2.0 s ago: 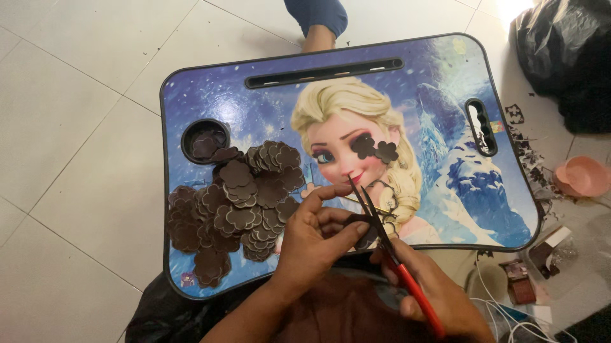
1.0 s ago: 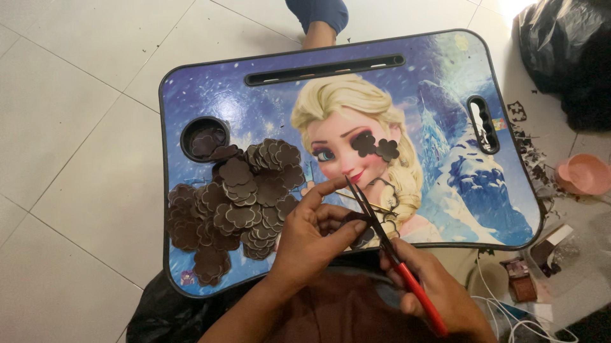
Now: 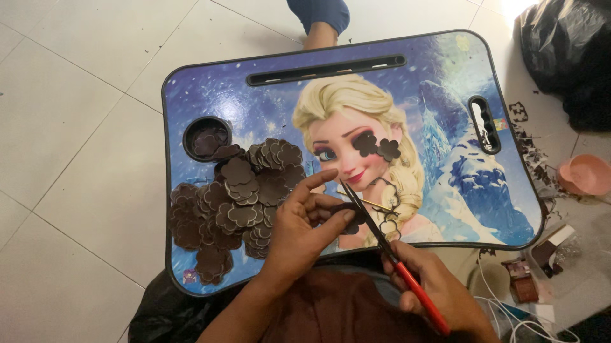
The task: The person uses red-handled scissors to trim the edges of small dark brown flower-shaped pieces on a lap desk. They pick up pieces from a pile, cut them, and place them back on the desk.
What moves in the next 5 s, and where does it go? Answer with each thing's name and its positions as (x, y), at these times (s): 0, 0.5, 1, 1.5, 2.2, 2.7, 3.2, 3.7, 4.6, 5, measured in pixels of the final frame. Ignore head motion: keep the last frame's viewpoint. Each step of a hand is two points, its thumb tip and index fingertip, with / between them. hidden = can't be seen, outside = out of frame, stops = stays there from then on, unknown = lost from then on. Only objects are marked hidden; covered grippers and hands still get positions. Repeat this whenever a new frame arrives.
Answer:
dark brown flower-shaped piece: (350, 216) (350, 204) (356, 205) (356, 206) (356, 203) (357, 202) (357, 201) (359, 204) (369, 214) (370, 216)
left hand: (346, 216)/(336, 175) (355, 214)/(337, 174) (360, 217)/(349, 183) (360, 220)/(348, 183) (352, 215)/(339, 178) (348, 209)/(332, 173) (346, 205)/(331, 171) (351, 209)/(336, 173) (364, 227)/(350, 185) (362, 219)/(351, 181)
right hand: (408, 300)/(389, 274) (404, 294)/(386, 271) (407, 292)/(375, 259) (411, 297)/(382, 270) (412, 296)/(385, 274) (409, 298)/(386, 276) (406, 298)/(388, 278) (413, 298)/(380, 272) (425, 294)/(374, 257) (425, 293)/(374, 264)

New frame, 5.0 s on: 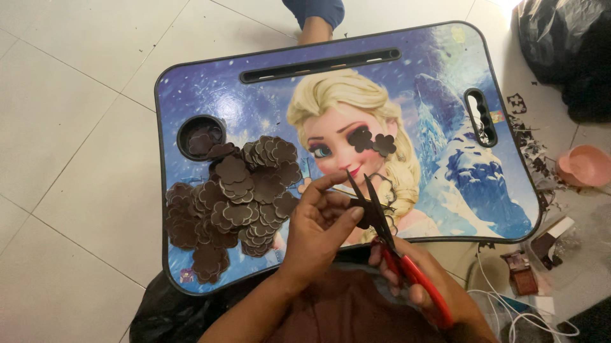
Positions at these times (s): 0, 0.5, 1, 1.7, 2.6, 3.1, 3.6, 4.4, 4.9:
dark brown flower-shaped piece: (367, 212) (371, 218) (371, 217) (372, 229) (369, 227) (362, 226) (356, 220) (357, 214) (356, 213)
left hand: (359, 215)/(347, 177) (370, 227)/(360, 192) (369, 224)/(359, 186) (365, 224)/(353, 184) (361, 223)/(347, 179) (355, 218)/(341, 177) (349, 210)/(334, 172) (363, 220)/(348, 178) (362, 219)/(348, 180)
right hand: (422, 288)/(372, 259) (419, 289)/(373, 256) (417, 287)/(378, 260) (418, 299)/(374, 245) (417, 296)/(379, 265) (415, 295)/(383, 269) (411, 295)/(387, 272) (411, 293)/(375, 254) (413, 294)/(382, 264)

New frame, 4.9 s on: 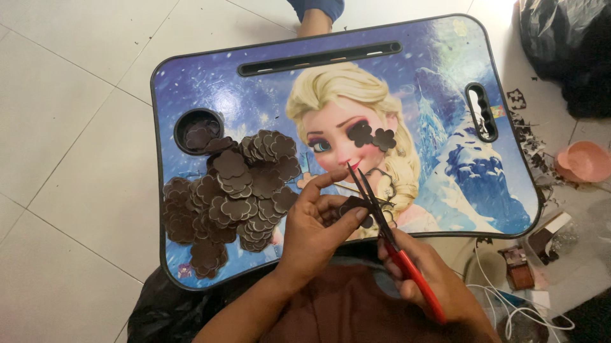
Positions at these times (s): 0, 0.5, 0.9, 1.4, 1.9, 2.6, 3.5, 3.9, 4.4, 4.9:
dark brown flower-shaped piece: (355, 209) (353, 207) (351, 206) (355, 198) (361, 207) (361, 206) (360, 204) (362, 199) (367, 197) (369, 200)
left hand: (361, 214)/(347, 175) (358, 214)/(345, 173) (354, 209)/(342, 173) (361, 209)/(347, 164) (369, 220)/(355, 172) (368, 218)/(353, 170) (360, 214)/(346, 168) (352, 202)/(335, 163) (360, 210)/(346, 170) (364, 212)/(352, 173)
right hand: (412, 289)/(381, 259) (413, 287)/(383, 262) (412, 282)/(384, 259) (419, 293)/(380, 245) (414, 298)/(378, 247) (410, 293)/(381, 254) (413, 294)/(390, 263) (410, 291)/(390, 266) (414, 292)/(378, 253) (415, 293)/(379, 252)

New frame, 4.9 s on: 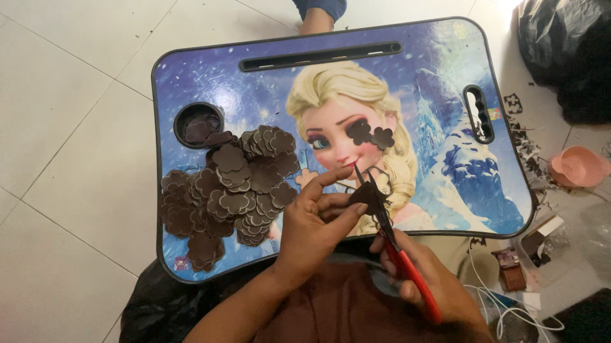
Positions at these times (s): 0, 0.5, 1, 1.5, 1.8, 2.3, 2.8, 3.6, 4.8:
dark brown flower-shaped piece: (367, 198) (367, 198) (367, 198) (367, 198) (370, 203) (369, 206) (374, 212) (374, 214) (376, 223)
left hand: (361, 209)/(350, 171) (357, 209)/(346, 171) (353, 207)/(342, 167) (356, 206)/(341, 163) (359, 210)/(347, 166) (364, 214)/(351, 169) (371, 224)/(365, 181) (375, 227)/(367, 182) (370, 220)/(359, 177)
right hand: (410, 290)/(375, 250) (410, 289)/(382, 260) (409, 290)/(388, 263) (407, 290)/(390, 267) (412, 290)/(374, 255) (416, 287)/(377, 251) (423, 285)/(373, 244) (418, 284)/(376, 252) (425, 289)/(376, 251)

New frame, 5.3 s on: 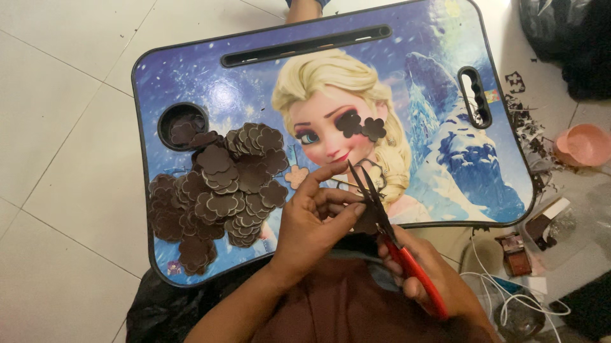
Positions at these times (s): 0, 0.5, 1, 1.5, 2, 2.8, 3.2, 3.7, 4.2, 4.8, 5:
dark brown flower-shaped piece: (368, 217) (360, 214) (354, 207) (358, 193) (361, 198) (360, 197) (359, 194) (359, 193) (358, 193) (362, 196) (362, 196)
left hand: (358, 211)/(346, 168) (352, 203)/(339, 161) (345, 195)/(331, 157) (362, 204)/(346, 164) (366, 210)/(352, 169) (363, 208)/(349, 169) (359, 205)/(346, 164) (353, 200)/(341, 162) (353, 200)/(340, 161) (365, 210)/(352, 168) (365, 210)/(351, 169)
right hand: (420, 284)/(377, 253) (413, 285)/(382, 258) (409, 285)/(385, 261) (410, 277)/(377, 245) (411, 279)/(374, 238) (413, 277)/(382, 253) (413, 276)/(383, 252) (412, 281)/(386, 256) (412, 280)/(386, 256) (415, 282)/(375, 242) (413, 282)/(380, 246)

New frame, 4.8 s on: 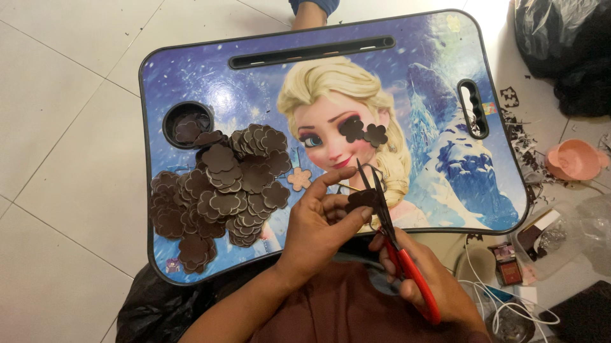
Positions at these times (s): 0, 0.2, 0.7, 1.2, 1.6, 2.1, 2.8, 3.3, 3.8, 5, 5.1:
dark brown flower-shaped piece: (362, 200) (362, 200) (360, 198) (360, 197) (361, 197) (362, 197) (367, 202) (369, 206) (370, 208) stops
left hand: (365, 214)/(353, 172) (364, 214)/(352, 173) (360, 212)/(348, 170) (354, 206)/(341, 167) (350, 201)/(337, 164) (348, 198)/(332, 160) (354, 205)/(343, 166) (359, 213)/(347, 169) (361, 217)/(350, 174) (369, 220)/(358, 178) (369, 221)/(360, 177)
right hand: (413, 286)/(372, 247) (410, 285)/(378, 251) (410, 285)/(380, 259) (408, 289)/(383, 261) (405, 291)/(386, 265) (403, 289)/(389, 267) (414, 291)/(372, 252) stops

